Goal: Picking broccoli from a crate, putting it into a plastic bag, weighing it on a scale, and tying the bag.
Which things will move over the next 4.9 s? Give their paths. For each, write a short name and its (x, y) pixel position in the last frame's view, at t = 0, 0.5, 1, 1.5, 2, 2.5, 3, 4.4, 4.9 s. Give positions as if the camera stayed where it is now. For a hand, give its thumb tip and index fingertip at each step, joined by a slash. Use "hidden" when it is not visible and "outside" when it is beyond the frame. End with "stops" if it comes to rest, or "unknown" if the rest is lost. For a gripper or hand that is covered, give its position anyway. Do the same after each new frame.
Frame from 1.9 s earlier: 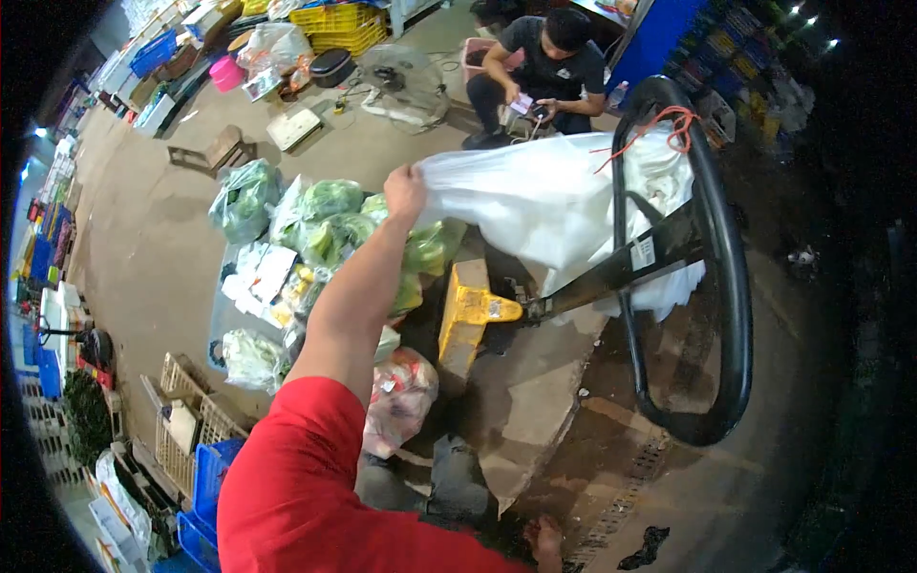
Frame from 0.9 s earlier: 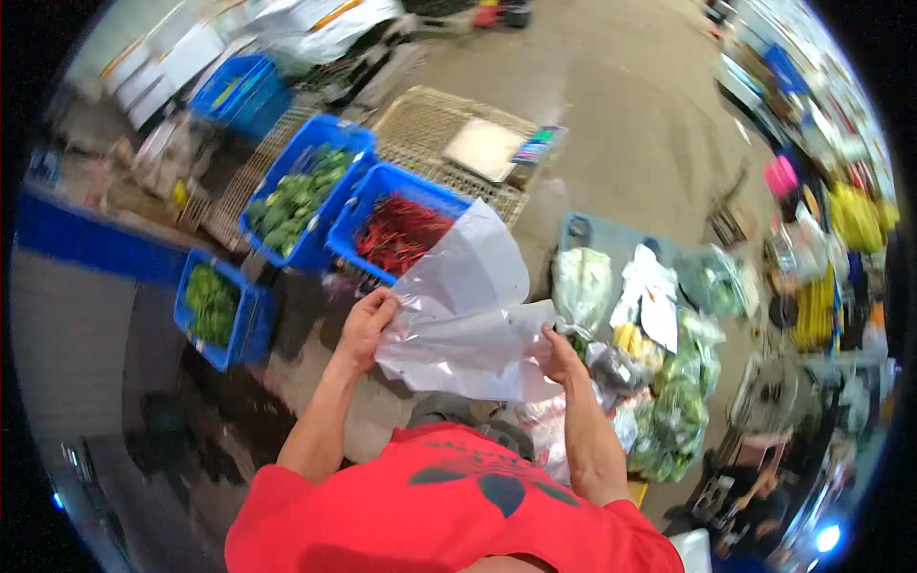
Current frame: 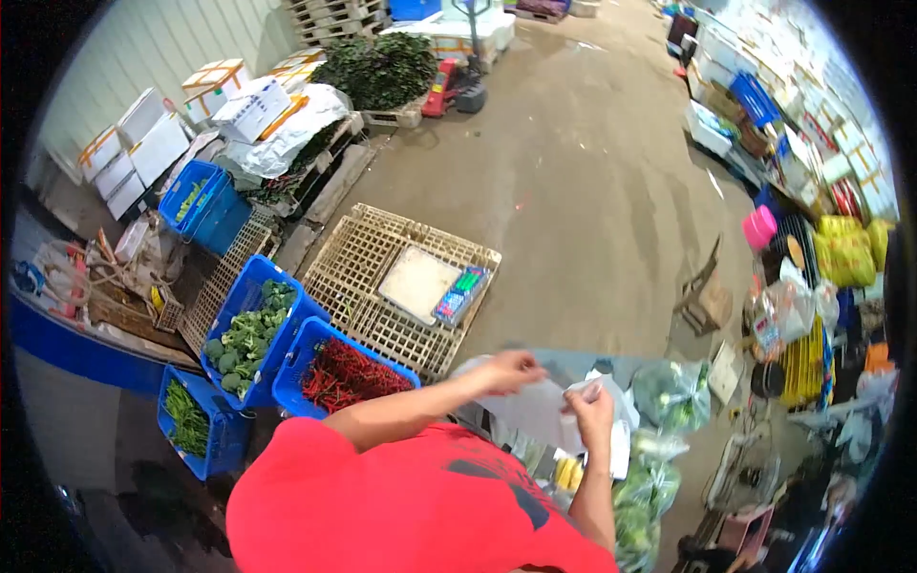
clear plastic bag: (545, 404) (566, 245) (511, 141) (472, 113) (414, 137) (349, 166) (323, 210) (297, 236) (285, 227)
broccoli head: hidden hidden hidden hidden hidden hidden hidden (220, 361) (309, 216)
left hand: (541, 375)/(534, 374) (529, 218)/(533, 218) (471, 121)/(473, 128) (462, 113)/(450, 109) (420, 178)/(413, 186) (395, 176)/(394, 183) (363, 199)/(365, 203) (295, 195)/(301, 200) (267, 200)/(279, 207)
right hand: (570, 395)/(578, 397) (588, 248)/(590, 251) (578, 162)/(583, 145) (471, 98)/(467, 101) (406, 101)/(406, 107) (312, 154)/(312, 160) (284, 224)/(286, 228) (222, 350)/(217, 365) (308, 228)/(321, 224)

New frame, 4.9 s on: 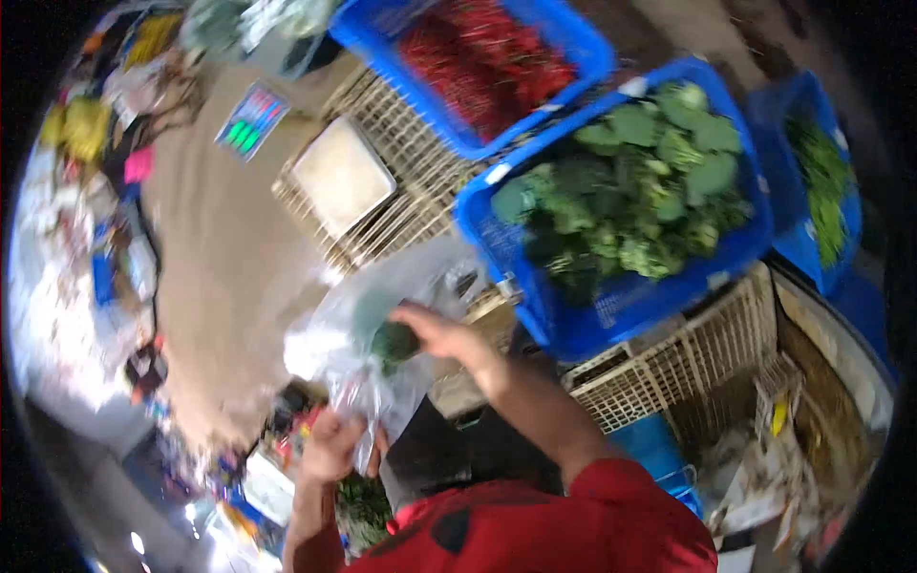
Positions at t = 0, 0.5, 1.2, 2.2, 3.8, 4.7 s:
clear plastic bag: (372, 327) (441, 303) (445, 297) (437, 272) (425, 284) (418, 260)
broccoli head: (715, 135) (715, 135) (734, 138) hidden hidden hidden
left hand: (355, 414)/(365, 383) (379, 360)/(378, 334) (385, 353)/(393, 349) (373, 339)/(375, 320) (370, 357)/(374, 326) (365, 305)/(369, 287)
right hand: (396, 317)/(390, 314) (675, 198)/(691, 184) (722, 145)/(753, 138) (502, 270)/(505, 254) (446, 283)/(457, 263) (595, 208)/(620, 184)

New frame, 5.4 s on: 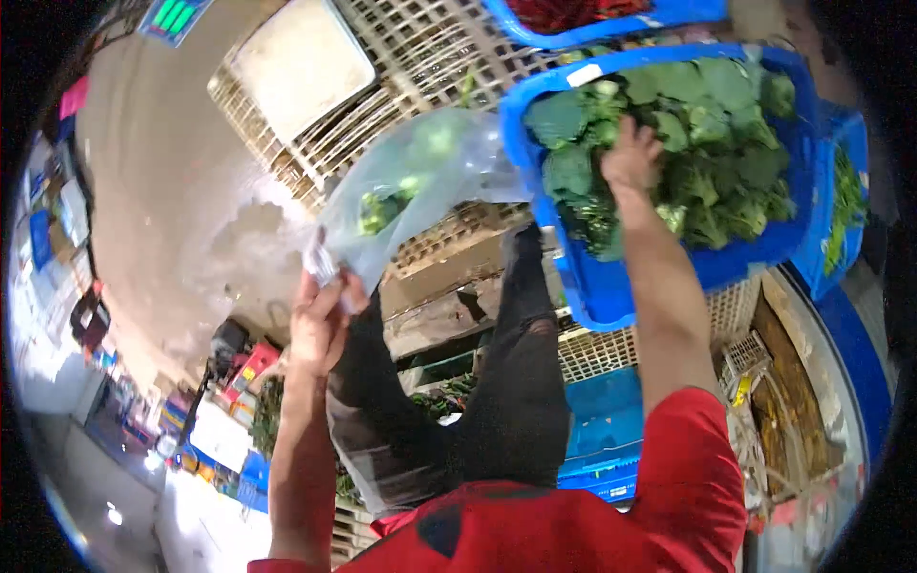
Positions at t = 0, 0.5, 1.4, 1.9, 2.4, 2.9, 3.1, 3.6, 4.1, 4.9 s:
clear plastic bag: (408, 183) (406, 192) (425, 196) (412, 194) (414, 190) (427, 185) (410, 191) (411, 186) (393, 182) (415, 205)
broccoli head: (635, 148) (461, 248) hidden hidden hidden hidden hidden hidden hidden hidden
broccoli head: hidden hidden (592, 211) (658, 208) (373, 221) (391, 208) (372, 220) (372, 217) (356, 218) hidden
broccoli head: hidden hidden hidden (571, 168) (571, 168) (583, 169) (568, 188) (584, 186) (440, 295) hidden
broccoli head: (556, 117) (556, 117) (556, 117) (556, 117) (556, 117) (556, 117) (556, 117) (578, 126) (380, 249) hidden
left hand: (340, 279)/(324, 239) (366, 307)/(340, 253) (364, 278)/(359, 260) (359, 271)/(360, 255) (354, 284)/(343, 247) (358, 271)/(349, 238) (353, 277)/(341, 242) (351, 266)/(343, 233) (339, 287)/(334, 249) (303, 284)/(310, 259)
right hand: (608, 151)/(629, 117) (512, 244)/(472, 217) (559, 189)/(592, 148) (662, 233)/(692, 225) (417, 270)/(426, 232) (558, 167)/(595, 142) (568, 166)/(596, 133) (588, 145)/(601, 129) (424, 244)/(421, 240) (529, 252)/(530, 245)

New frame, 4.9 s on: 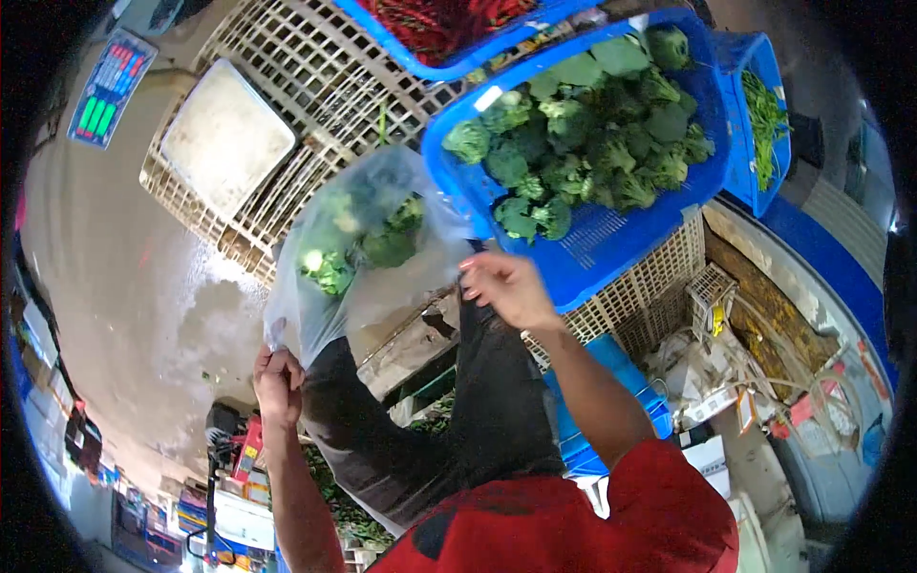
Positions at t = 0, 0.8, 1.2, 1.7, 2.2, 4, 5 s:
clear plastic bag: (365, 251) (373, 236) (372, 238) (368, 234) (365, 232) (363, 241) (361, 250)
broccoli head: (567, 120) (565, 113) (564, 120) (596, 124) (364, 258) hidden hidden
broccoli head: hidden hidden hidden (601, 186) (396, 308) hidden hidden
left hand: (286, 350)/(285, 325) (324, 332)/(317, 306) (324, 334)/(316, 307) (321, 331)/(321, 323) (325, 343)/(327, 337) (330, 337)/(325, 322) (296, 344)/(293, 320)
right hand: (478, 265)/(477, 258) (551, 133)/(590, 105) (562, 136)/(578, 100) (612, 153)/(631, 133) (411, 264)/(400, 262) (439, 284)/(424, 280) (554, 228)/(564, 205)

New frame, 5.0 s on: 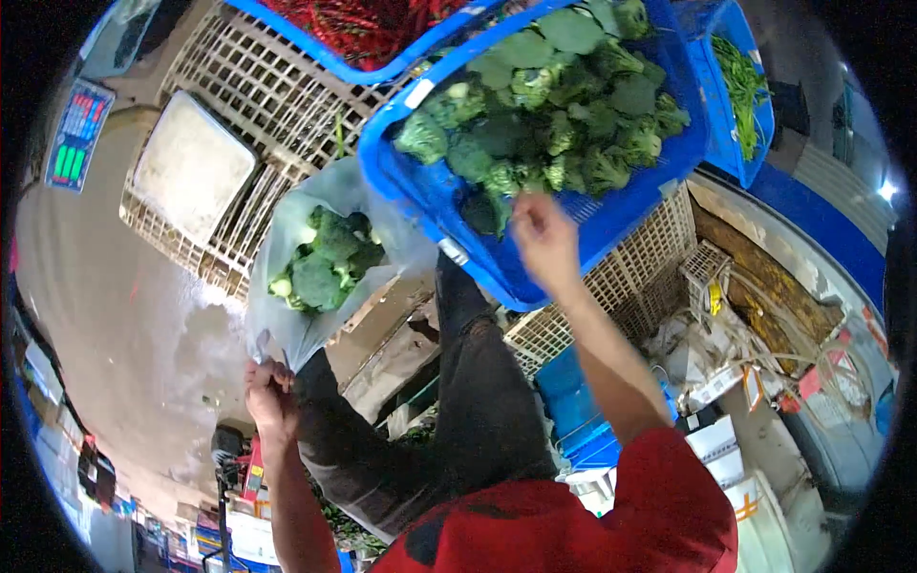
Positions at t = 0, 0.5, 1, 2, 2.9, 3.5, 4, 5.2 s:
clear plastic bag: (330, 258) (335, 255) (328, 255) (291, 280) (320, 261) (326, 246) (306, 264) (324, 263)
broccoli head: (638, 143) (652, 141) (632, 192) (363, 247) hidden hidden hidden hidden
broccoli head: hidden hidden hidden hidden (588, 24) (552, 58) (299, 306) hidden
left hand: (271, 357)/(269, 332) (281, 350)/(275, 325) (282, 343)/(283, 350) (274, 343)/(270, 325) (246, 340)/(252, 336) (254, 341)/(256, 326) (255, 346)/(247, 321) (269, 353)/(260, 334)
right hand: (525, 219)/(535, 193) (620, 152)/(665, 144) (653, 166)/(680, 154) (427, 221)/(436, 204) (490, 169)/(493, 147) (566, 78)/(585, 48) (350, 269)/(325, 274) (604, 109)/(661, 90)

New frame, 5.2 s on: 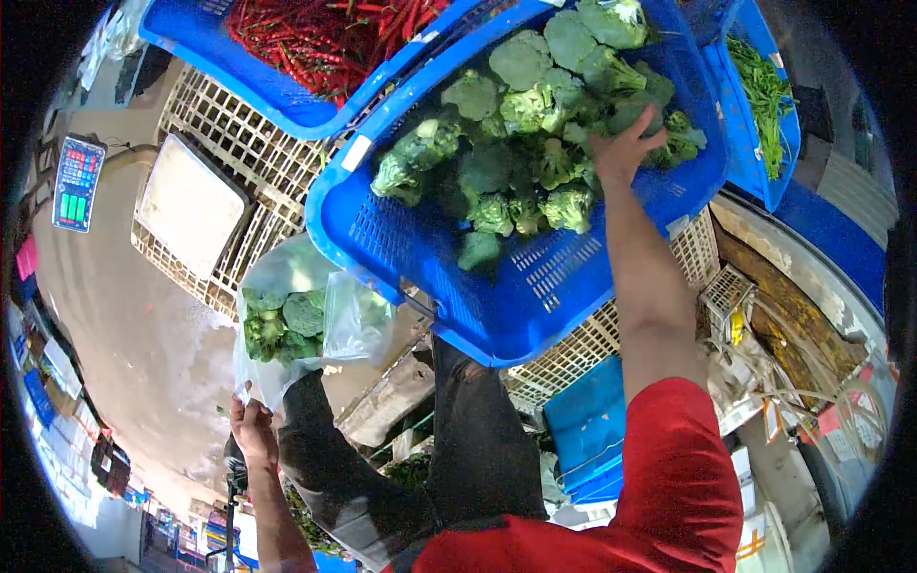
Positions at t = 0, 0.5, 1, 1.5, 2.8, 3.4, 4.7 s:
clear plastic bag: (304, 315) (307, 303) (300, 317) (300, 325) (291, 332) (276, 335) (297, 328)
broccoli head: (633, 117) (657, 137) (301, 400) hidden hidden hidden hidden
broccoli head: hidden hidden hidden hidden (581, 201) (357, 337) hidden
left hand: (254, 399)/(247, 381) (253, 399)/(246, 382) (251, 395)/(249, 377) (228, 403)/(227, 391) (239, 410)/(234, 392) (247, 394)/(246, 384) (236, 416)/(233, 405)
right hand: (592, 134)/(656, 106) (636, 158)/(685, 135) (316, 388)/(304, 328) (402, 395)/(389, 384) (596, 179)/(595, 179) (355, 298)/(356, 291) (462, 254)/(484, 232)

